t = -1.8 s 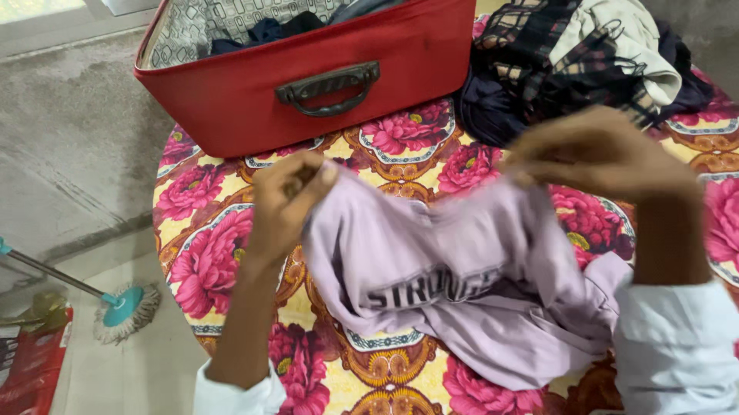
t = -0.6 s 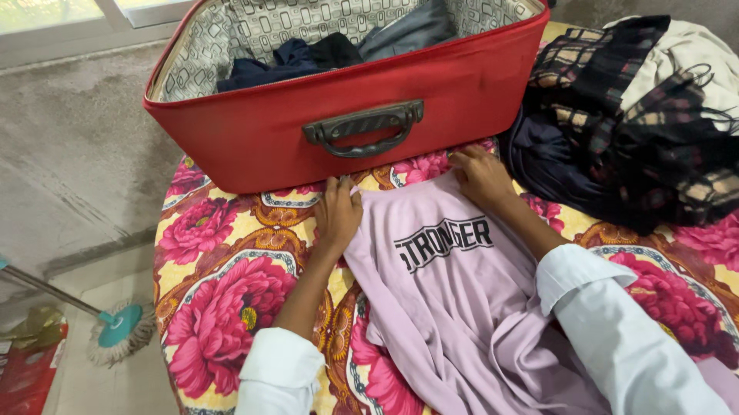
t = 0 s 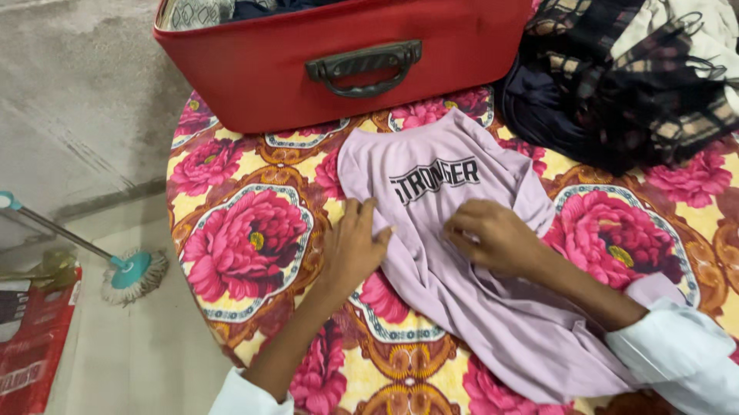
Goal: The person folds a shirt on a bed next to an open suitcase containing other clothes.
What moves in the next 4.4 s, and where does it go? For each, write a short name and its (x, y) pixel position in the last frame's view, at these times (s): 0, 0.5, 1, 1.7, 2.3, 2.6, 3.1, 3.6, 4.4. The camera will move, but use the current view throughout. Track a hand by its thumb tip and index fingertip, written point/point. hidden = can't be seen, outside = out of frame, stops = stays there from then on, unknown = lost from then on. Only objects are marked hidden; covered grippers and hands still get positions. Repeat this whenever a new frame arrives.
lilac long-sleeved shirt with STRONGER print: (460, 240) (463, 249) (474, 238) (473, 246) (471, 247) (468, 245) (470, 245) (473, 252) (482, 269)
left hand: (388, 230)/(372, 200) (437, 326)/(432, 292) (402, 313)/(416, 296) (414, 323)/(426, 310) (317, 294)/(318, 287) (287, 288)/(276, 282) (436, 360)/(428, 316) (350, 337)/(362, 314) (499, 375)/(500, 332)
right hand: (453, 239)/(449, 232) (502, 364)/(462, 324) (578, 256)/(548, 236) (512, 366)/(493, 326) (546, 365)/(530, 306) (558, 373)/(555, 317) (579, 364)/(554, 316) (573, 371)/(556, 327) outside

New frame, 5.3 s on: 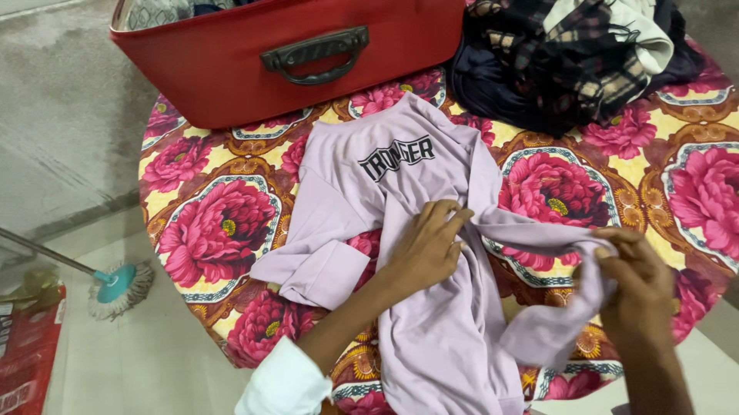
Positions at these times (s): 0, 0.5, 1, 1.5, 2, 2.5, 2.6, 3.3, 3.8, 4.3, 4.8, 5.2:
lilac long-sleeved shirt with STRONGER print: (421, 231) (428, 233) (420, 219) (421, 227) (419, 213) (418, 225) (417, 224) (415, 226) (413, 228) (409, 220) (418, 219) (419, 219)
left hand: (457, 245)/(468, 212) (486, 175)/(496, 167) (514, 145)/(523, 125) (450, 129)/(460, 122) (460, 109)/(465, 102) (460, 132)/(475, 111) (462, 134)/(472, 111) (433, 124)/(423, 97) (515, 164)/(518, 136) (517, 158)/(542, 139) (543, 190)/(570, 179) (552, 183)/(577, 151)
right hand: (603, 258)/(600, 239) (654, 270)/(667, 251) (637, 249)/(656, 231) (605, 248)/(630, 229) (544, 195)/(548, 162) (522, 140)/(532, 129) (527, 139)/(537, 125) (553, 150)/(542, 124) (549, 151)/(538, 127) (598, 224)/(599, 207) (619, 236)/(625, 220) (714, 174)/(718, 164)

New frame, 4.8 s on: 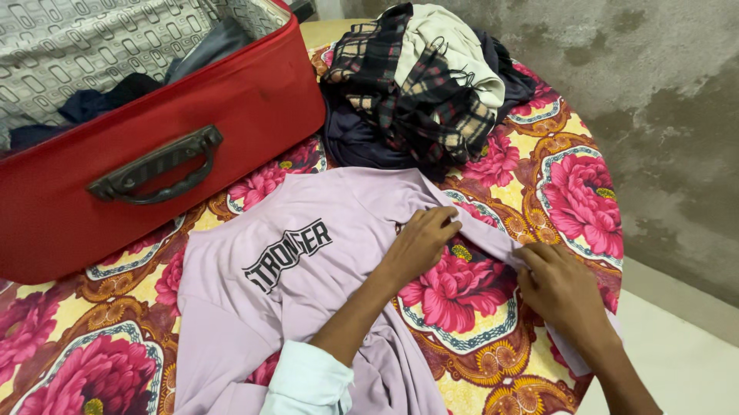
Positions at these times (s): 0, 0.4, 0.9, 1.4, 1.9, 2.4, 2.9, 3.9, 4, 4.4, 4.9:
left hand: (440, 239)/(459, 223) (445, 232)/(454, 198) (446, 231)/(447, 211) (447, 231)/(448, 211) (446, 231)/(447, 212) (446, 231)/(447, 212) (446, 232)/(447, 214) (440, 233)/(450, 217) (438, 231)/(447, 217) (432, 225)/(443, 210) (436, 231)/(442, 222)
right hand: (518, 270)/(518, 253) (570, 190)/(570, 179) (563, 202)/(570, 176) (577, 278)/(568, 221) (647, 188)/(618, 160) (582, 180)/(563, 163) (549, 153)/(542, 147) (647, 176)/(635, 147) (613, 180)/(601, 161) (552, 213)/(544, 204) (561, 199)/(555, 190)

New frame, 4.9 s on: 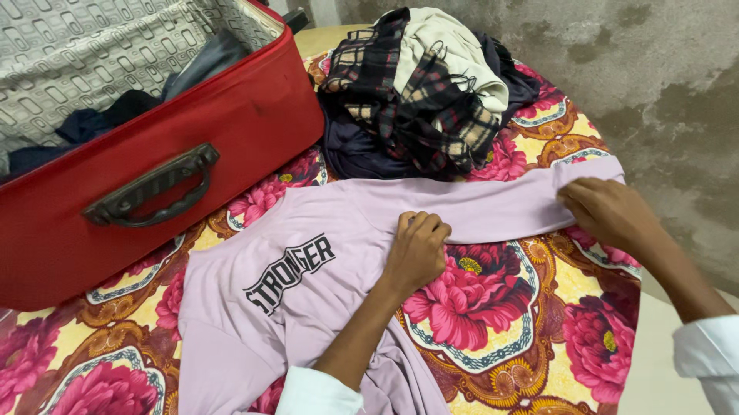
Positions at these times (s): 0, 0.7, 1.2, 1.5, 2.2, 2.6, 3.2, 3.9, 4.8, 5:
left hand: (441, 244)/(447, 235) (440, 248)/(449, 235) (440, 245)/(445, 235) (439, 249)/(444, 239) (444, 247)/(449, 233) (453, 255)/(454, 236) (426, 335)/(424, 299) (201, 309)/(183, 308) (173, 349)/(161, 326) (141, 352)/(113, 327)
right hand: (572, 206)/(565, 197) (472, 184)/(479, 178) (453, 182)/(471, 185) (430, 184)/(427, 182) (383, 218)/(369, 207) (307, 271)/(295, 239) (312, 261)/(295, 231) (305, 262)/(292, 232) stops

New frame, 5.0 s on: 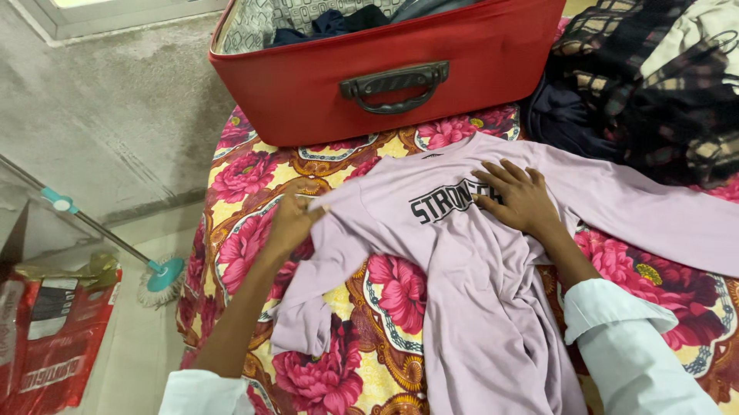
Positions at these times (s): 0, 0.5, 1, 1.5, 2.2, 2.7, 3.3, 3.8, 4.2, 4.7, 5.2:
lilac long-sleeved shirt with STRONGER print: (473, 263) (471, 261) (470, 259) (470, 263) (468, 262) (464, 260) (461, 265) (460, 262) (459, 266) (460, 268) (470, 283)
left hand: (330, 210)/(318, 183) (316, 237)/(309, 204) (289, 205)/(281, 181) (257, 264)/(272, 221) (166, 181)/(133, 153) (175, 192)/(180, 205) (182, 239)/(177, 230) (387, 164)/(383, 154) (377, 133)/(378, 133) (406, 181)/(398, 150) (455, 251)/(450, 222)
right hand: (477, 200)/(476, 172) (478, 199)/(477, 169) (476, 198)/(477, 168) (477, 198)/(477, 168) (478, 198)/(479, 170) (478, 197)/(481, 169) (476, 198)/(478, 172) (477, 199)/(479, 172) (477, 199)/(480, 171) (478, 199)/(481, 173) (527, 209)/(529, 203)

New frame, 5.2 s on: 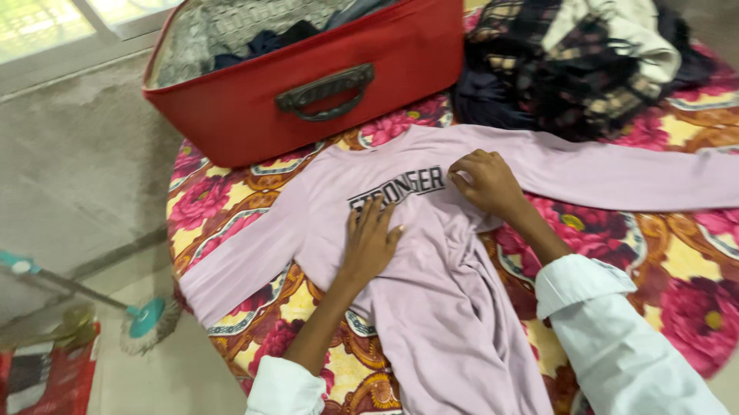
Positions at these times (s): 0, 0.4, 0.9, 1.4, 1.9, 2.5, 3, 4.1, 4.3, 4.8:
lilac long-sleeved shirt with STRONGER print: (418, 254) (431, 273) (440, 279) (446, 280) (442, 276) (424, 282) (421, 271) (414, 271) (412, 278) (417, 284)
left hand: (400, 228)/(391, 203) (474, 208)/(487, 198) (485, 203)/(495, 186) (488, 214)/(495, 193) (500, 313)/(508, 279) (417, 383)/(421, 363) (308, 275)/(304, 264) (286, 269)/(278, 252) (307, 301)/(286, 281) (342, 384)/(324, 369)
right hand: (453, 180)/(454, 174) (499, 276)/(510, 274) (586, 295)/(583, 296) (615, 408)/(606, 393) outside/(596, 401) (595, 404)/(607, 392) outside/(418, 401) outside outside (579, 372)/(587, 365)

